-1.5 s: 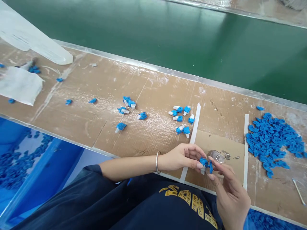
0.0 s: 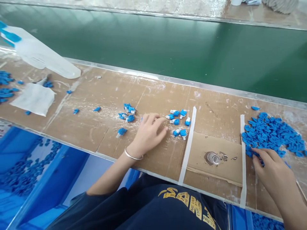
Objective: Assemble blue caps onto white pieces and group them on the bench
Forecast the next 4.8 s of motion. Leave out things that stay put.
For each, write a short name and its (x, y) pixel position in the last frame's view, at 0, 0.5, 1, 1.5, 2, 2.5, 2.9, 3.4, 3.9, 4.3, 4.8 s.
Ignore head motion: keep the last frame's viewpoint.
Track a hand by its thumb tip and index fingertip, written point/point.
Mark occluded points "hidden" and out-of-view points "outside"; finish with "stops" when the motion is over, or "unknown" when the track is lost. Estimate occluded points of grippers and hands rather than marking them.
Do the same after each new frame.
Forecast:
white and blue plastic piece: (156, 129) (142, 123) stops
white and blue plastic piece: (177, 132) (171, 132) (171, 134) (189, 159) (211, 171) (207, 177) (159, 134) (148, 126) stops
white and blue plastic piece: (183, 134) (183, 134) (183, 134) (183, 134) (183, 134) (183, 134) (183, 134) (186, 136) (182, 134) (192, 150) (198, 162)
small blue cap: (155, 126) (141, 121) stops
small blue cap: hidden (257, 161) (224, 164) (215, 163) (221, 174) (210, 175) (160, 133) (148, 125) stops
small blue cap: hidden hidden hidden (249, 169) (249, 169) (249, 169) (248, 170) (249, 170) (249, 169) (250, 172) (212, 159)
left hand: (165, 126)/(166, 121) (162, 134)/(174, 130) (170, 135)/(174, 133) (196, 169)/(194, 156) (215, 178)/(215, 167) (213, 181)/(212, 172) (159, 134)/(162, 130) (185, 138)/(187, 135) (180, 139)/(186, 139) (193, 155)/(195, 148) (202, 168)/(202, 158)
right hand: (255, 156)/(252, 150) (254, 167)/(253, 164) (226, 170)/(224, 160) (216, 170)/(218, 161) (221, 179)/(228, 171) (210, 192)/(209, 178) (248, 176)/(248, 168) (250, 171)/(249, 167) (249, 177)/(244, 172) (247, 175)/(251, 166) (216, 167)/(214, 157)

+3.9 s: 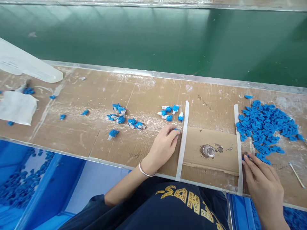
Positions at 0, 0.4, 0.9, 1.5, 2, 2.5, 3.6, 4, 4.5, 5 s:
white and blue plastic piece: (176, 130) (186, 145) (191, 156) (198, 163) (200, 170) (137, 122) (136, 118) stops
white and blue plastic piece: (181, 117) (181, 117) (181, 117) (181, 117) (181, 117) (181, 117) (185, 148) (186, 155) (193, 157) (199, 165)
small blue cap: (244, 158) (244, 161) (203, 152) (200, 164) (200, 165) hidden (136, 117) stops
small blue cap: hidden hidden hidden hidden hidden (258, 154) (252, 160) (214, 157) (210, 161) (205, 166)
left hand: (174, 136)/(180, 135) (187, 150)/(189, 143) (197, 162)/(197, 153) (204, 172)/(203, 160) (203, 177)/(200, 167) (142, 124)/(146, 120) (187, 150)/(188, 149) (191, 161)/(192, 152) (198, 162)/(198, 153) (206, 173)/(204, 161)
right hand: (245, 165)/(240, 161) (243, 164)/(246, 155) (211, 159)/(208, 150) (211, 171)/(215, 163) (204, 186)/(201, 172) (253, 161)/(257, 151) (260, 171)/(251, 165) (220, 163)/(216, 155) (213, 165)/(218, 153) (208, 171)/(209, 165)

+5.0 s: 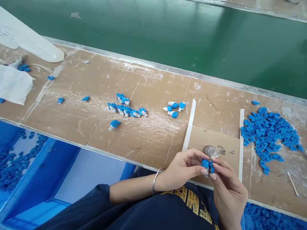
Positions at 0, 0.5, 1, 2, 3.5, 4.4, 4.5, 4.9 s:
white and blue plastic piece: (205, 165) (191, 154) (147, 112) (145, 115) (145, 115) (145, 115) (145, 115) hidden
white and blue plastic piece: (182, 106) (182, 106) (182, 106) (188, 130) (207, 170) (200, 156) (192, 149) (157, 110)
white and blue plastic piece: (174, 105) (174, 105) (174, 105) (178, 124) (178, 127) stops
white and blue plastic piece: (168, 109) (168, 109) (168, 109) (171, 124) (171, 127) stops
small blue cap: (211, 167) (194, 153) (174, 137) (146, 114) (146, 114) (146, 114) (146, 114) hidden
small blue cap: hidden hidden hidden (249, 164) (211, 169) (201, 153) (193, 146) (158, 110)
left hand: (212, 174)/(209, 161) (191, 158)/(196, 154) (151, 114)/(157, 108) (186, 137)/(193, 137) (211, 174)/(208, 164) (203, 157)/(198, 153) (195, 151)/(190, 146) (155, 112)/(160, 111)
right hand: (210, 172)/(213, 166) (245, 172)/(250, 165) (257, 168)/(251, 160) (253, 182)/(250, 169) (212, 176)/(211, 169) (256, 145)/(252, 140) (254, 145)/(248, 138) unknown

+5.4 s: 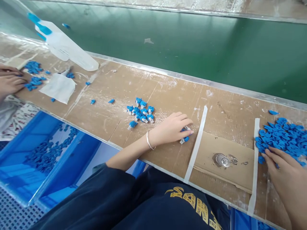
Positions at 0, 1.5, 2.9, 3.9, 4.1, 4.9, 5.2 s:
white and blue plastic piece: (185, 130) (215, 171) (164, 116) (160, 114) stops
white and blue plastic piece: (185, 139) (185, 139) (185, 139) (188, 148) (197, 163) (202, 166) (205, 165)
small blue cap: hidden (226, 174) (165, 115) (162, 113) stops
small blue cap: hidden (260, 159) (261, 159) (262, 165) (262, 164) (229, 164) (222, 163)
left hand: (189, 130)/(189, 126) (219, 179)/(215, 167) (166, 121)/(172, 118) (191, 153)/(191, 146) (199, 170)/(201, 162) (206, 172)/(205, 165) (210, 171)/(208, 163)
right hand: (266, 155)/(262, 154) (230, 180)/(236, 167) (263, 163)/(257, 155) (261, 167)/(262, 169) (263, 168)/(262, 166) (233, 171)/(233, 160) (225, 169)/(227, 160)

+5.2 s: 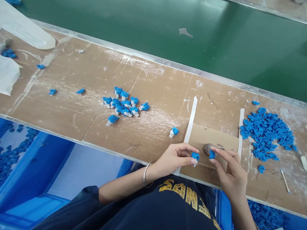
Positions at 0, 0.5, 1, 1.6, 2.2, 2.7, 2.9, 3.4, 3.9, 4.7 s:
white and blue plastic piece: (195, 158) (205, 165) (204, 166) (153, 112) (147, 111) stops
white and blue plastic piece: (174, 132) (174, 132) (174, 132) (174, 132) (175, 133) (179, 137) (179, 137) (181, 138) (187, 146) (214, 169)
small blue cap: (212, 154) (215, 165) (207, 165) (154, 112) (149, 110) stops
small blue cap: hidden hidden hidden hidden hidden (248, 169) (246, 168) (245, 168) (215, 152) (223, 170)
left hand: (200, 163)/(198, 155) (211, 173)/(207, 160) (210, 172)/(206, 162) (157, 118)/(163, 114) (176, 135)/(179, 130) (179, 136)/(180, 132) (184, 140)/(180, 133) (185, 141)/(183, 133) (190, 149)/(189, 142) (219, 178)/(215, 164)
right hand: (214, 159)/(216, 150) (215, 170)/(222, 161) (204, 178)/(208, 168) (259, 156)/(259, 152) (252, 161)/(249, 157) (249, 170)/(245, 164) (247, 171)/(244, 166) (241, 170)/(247, 162) (216, 156)/(221, 144) (224, 174)/(228, 165)

